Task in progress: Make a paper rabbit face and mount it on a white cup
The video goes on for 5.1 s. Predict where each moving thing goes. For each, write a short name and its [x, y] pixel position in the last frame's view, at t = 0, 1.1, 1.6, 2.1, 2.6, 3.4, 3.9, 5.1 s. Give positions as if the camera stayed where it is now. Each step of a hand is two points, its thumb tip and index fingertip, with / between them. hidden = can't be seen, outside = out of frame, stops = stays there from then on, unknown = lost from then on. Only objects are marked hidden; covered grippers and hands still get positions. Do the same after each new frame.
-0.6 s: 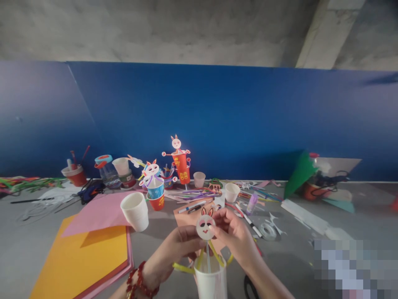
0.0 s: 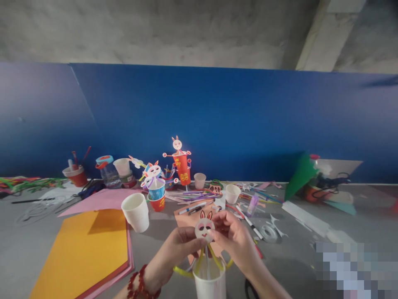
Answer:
paper rabbit face: [205, 229] [207, 235] [208, 237] [209, 240] [207, 238] [207, 240] [208, 236] [205, 231]
left hand: [210, 240]/[211, 246] [211, 245]/[208, 253] [212, 246]/[210, 255] [208, 248]/[209, 257] [206, 250]/[210, 253] [209, 247]/[213, 256] [212, 248]/[213, 251] [206, 240]/[205, 244]
right hand: [209, 231]/[212, 225] [203, 230]/[212, 240] [201, 240]/[210, 241] [201, 243]/[211, 241] [202, 234]/[212, 242] [201, 244]/[207, 241] [204, 236]/[209, 238] [203, 240]/[207, 240]

